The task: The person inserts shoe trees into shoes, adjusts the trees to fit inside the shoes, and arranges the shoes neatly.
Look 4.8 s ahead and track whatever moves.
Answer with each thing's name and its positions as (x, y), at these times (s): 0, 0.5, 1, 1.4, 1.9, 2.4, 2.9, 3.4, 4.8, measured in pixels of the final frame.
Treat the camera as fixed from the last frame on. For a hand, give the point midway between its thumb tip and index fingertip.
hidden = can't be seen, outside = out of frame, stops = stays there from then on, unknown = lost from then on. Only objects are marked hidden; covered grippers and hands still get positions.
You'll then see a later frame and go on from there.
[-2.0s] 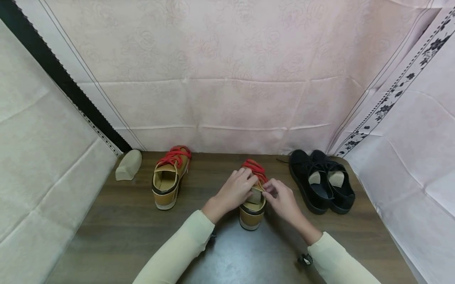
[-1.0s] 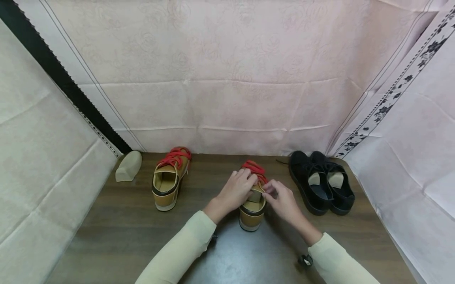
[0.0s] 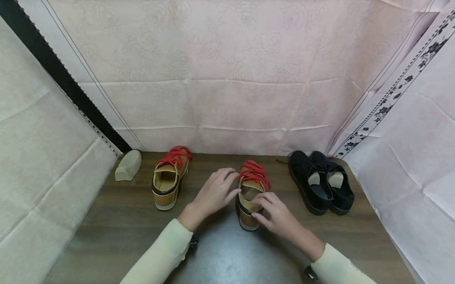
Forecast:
tan shoe with red laces: (252, 196) (251, 195) (253, 195) (259, 194) (265, 193) (273, 192) (281, 186) (282, 182) (284, 182)
beige shoe tree: (251, 193) (251, 193) (253, 193) (259, 193) (265, 192) (273, 191) (281, 184) (283, 181) (285, 179)
left hand: (238, 182) (229, 185) (226, 188) (230, 190) (235, 191) (242, 191) (245, 191) stops
right hand: (250, 209) (247, 216) (249, 215) (255, 214) (263, 213) (272, 210) (281, 204) (284, 199) (289, 198)

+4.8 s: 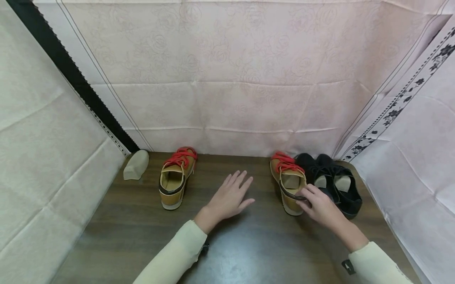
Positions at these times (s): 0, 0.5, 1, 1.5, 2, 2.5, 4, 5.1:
tan shoe with red laces: (176, 177) (176, 177) (176, 177) (176, 177) (176, 177) (176, 177) (177, 178) (187, 180)
left hand: (251, 189) (245, 187) (231, 188) (217, 186) (199, 190) (182, 190) (173, 195) (186, 197)
right hand: (295, 200) (287, 196) (272, 195) (260, 196) (251, 197) (250, 196) (236, 194) (227, 189)

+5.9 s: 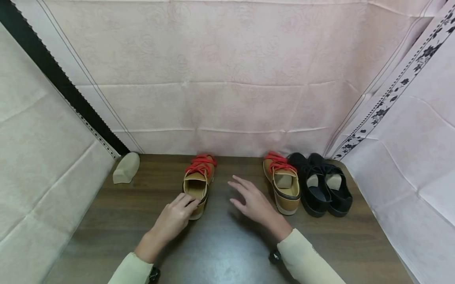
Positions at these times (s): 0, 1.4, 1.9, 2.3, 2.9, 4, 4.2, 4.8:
tan shoe with red laces: (198, 186) (221, 187) (228, 188) (232, 189) (233, 190) (233, 195) stops
left hand: (196, 203) (221, 205) (230, 206) (236, 208) (238, 210) (238, 215) (236, 217) (223, 204)
right hand: (228, 191) (251, 198) (256, 199) (249, 192) (243, 187) (240, 191) stops

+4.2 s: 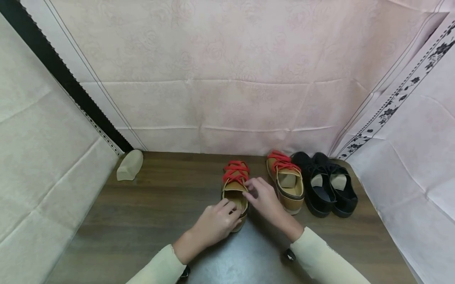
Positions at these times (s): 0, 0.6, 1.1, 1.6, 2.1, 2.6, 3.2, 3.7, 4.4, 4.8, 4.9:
left hand: (239, 216) (225, 204) (211, 193) (194, 186) (175, 178) (154, 168) (134, 163) (128, 167) (126, 169) stops

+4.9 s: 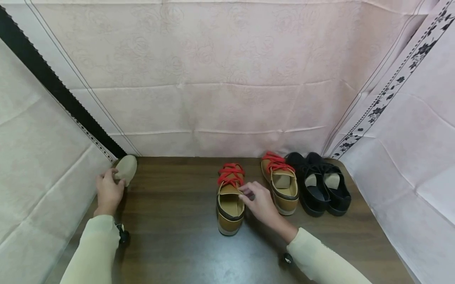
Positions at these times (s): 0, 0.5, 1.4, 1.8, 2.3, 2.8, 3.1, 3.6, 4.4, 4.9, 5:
beige shoe tree: (125, 170) (126, 171) (137, 174) (144, 174) (156, 175) (169, 176) (178, 176) (191, 179) (209, 191) (212, 201) (213, 201)
left hand: (118, 175) (118, 175) (129, 178) (134, 179) (146, 182) (158, 183) (165, 183) (176, 184) (194, 186) (200, 194) (201, 196)

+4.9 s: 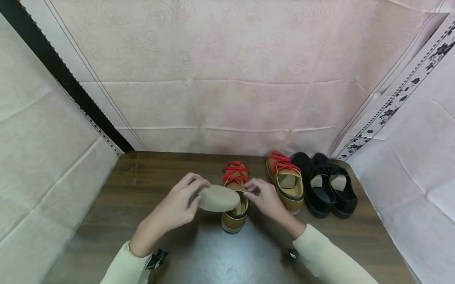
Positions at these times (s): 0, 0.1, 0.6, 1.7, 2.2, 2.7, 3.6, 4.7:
beige shoe tree: (218, 199) (219, 200) (225, 204) (234, 205) (234, 207) (236, 206) (238, 204) (238, 202)
left hand: (205, 191) (206, 193) (217, 200) (236, 205) (235, 205) (238, 203) (240, 198) (239, 195)

